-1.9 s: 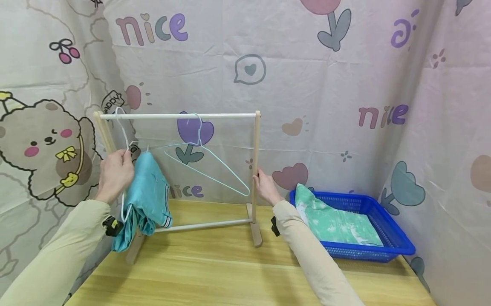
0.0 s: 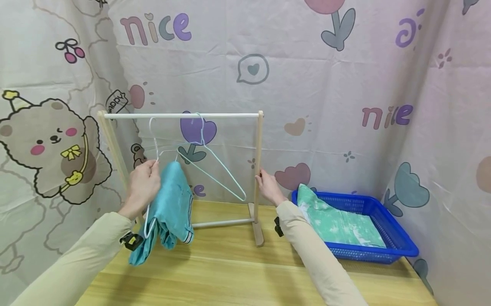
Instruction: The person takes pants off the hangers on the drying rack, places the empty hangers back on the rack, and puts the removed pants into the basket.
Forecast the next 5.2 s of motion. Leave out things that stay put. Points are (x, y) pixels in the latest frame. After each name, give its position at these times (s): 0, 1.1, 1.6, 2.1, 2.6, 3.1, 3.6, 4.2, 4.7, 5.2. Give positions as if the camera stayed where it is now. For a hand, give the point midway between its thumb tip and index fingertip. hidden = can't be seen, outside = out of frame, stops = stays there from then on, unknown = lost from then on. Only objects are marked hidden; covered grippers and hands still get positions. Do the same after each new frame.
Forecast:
turquoise pants with striped waistband: (170, 207) (188, 215) (196, 213) (198, 217) (203, 209) (207, 209) (211, 203) (216, 197) (219, 194) (221, 194)
white wire hanger: (156, 179) (181, 186) (187, 182) (190, 183) (187, 186) (188, 192) (188, 193) (193, 204) (197, 209) (190, 215)
left hand: (150, 162) (175, 166) (182, 163) (185, 164) (182, 164) (182, 173) (180, 171) (187, 175) (192, 179) (187, 194)
right hand: (251, 177) (247, 189) (213, 228) (204, 230) (217, 215) (223, 201) (228, 190) (229, 178) (232, 171) (238, 166)

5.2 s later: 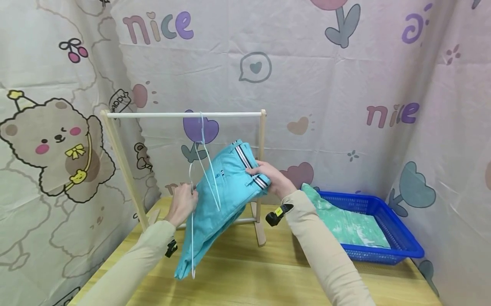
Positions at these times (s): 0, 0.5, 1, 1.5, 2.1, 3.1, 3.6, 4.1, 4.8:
turquoise pants with striped waistband: (223, 194) (234, 183) (243, 189) (257, 193) (275, 202) (290, 198) (301, 187) (313, 179) (328, 187)
white wire hanger: (193, 214) (190, 217) (190, 216) (189, 212) (187, 213) (185, 208) (186, 208) (184, 208) (183, 204)
left hand: (190, 193) (186, 192) (185, 188) (180, 185) (178, 183) (175, 180) (173, 180) (172, 179) (170, 175)
right hand: (240, 166) (243, 155) (248, 157) (254, 159) (269, 161) (298, 152) (309, 145) (326, 145) (356, 157)

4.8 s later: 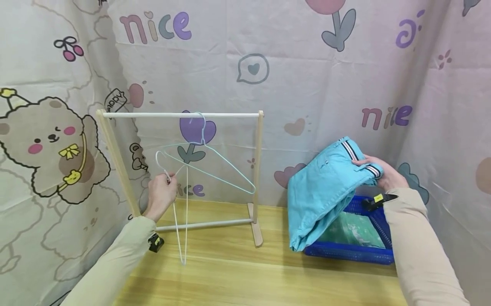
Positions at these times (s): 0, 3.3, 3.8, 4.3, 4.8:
turquoise pants with striped waistband: (325, 189) (335, 217) (335, 219) (340, 222) (342, 220)
white wire hanger: (180, 205) (176, 206) (169, 202) (164, 196) (161, 195)
left hand: (167, 176) (163, 177) (158, 174) (156, 174) (153, 171)
right hand: (353, 159) (376, 223) (347, 216) (309, 200) (297, 211)

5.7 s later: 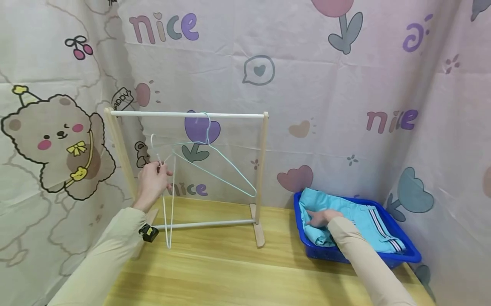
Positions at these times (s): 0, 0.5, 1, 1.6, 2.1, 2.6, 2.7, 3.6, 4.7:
white wire hanger: (168, 190) (169, 188) (170, 188) (165, 183) (162, 176) (162, 170) (162, 170) (162, 157) (152, 164)
left hand: (159, 166) (158, 163) (159, 162) (156, 159) (153, 152) (152, 150) (151, 149) (150, 136) (143, 144)
right hand: (303, 220) (306, 228) (310, 223) (298, 217) (267, 196) (256, 176) stops

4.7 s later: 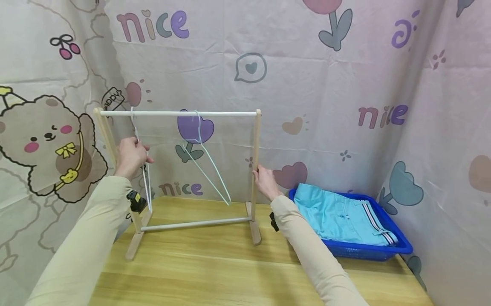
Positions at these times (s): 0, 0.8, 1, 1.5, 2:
left hand: (135, 145) (136, 150) (137, 155) (139, 164) (149, 171)

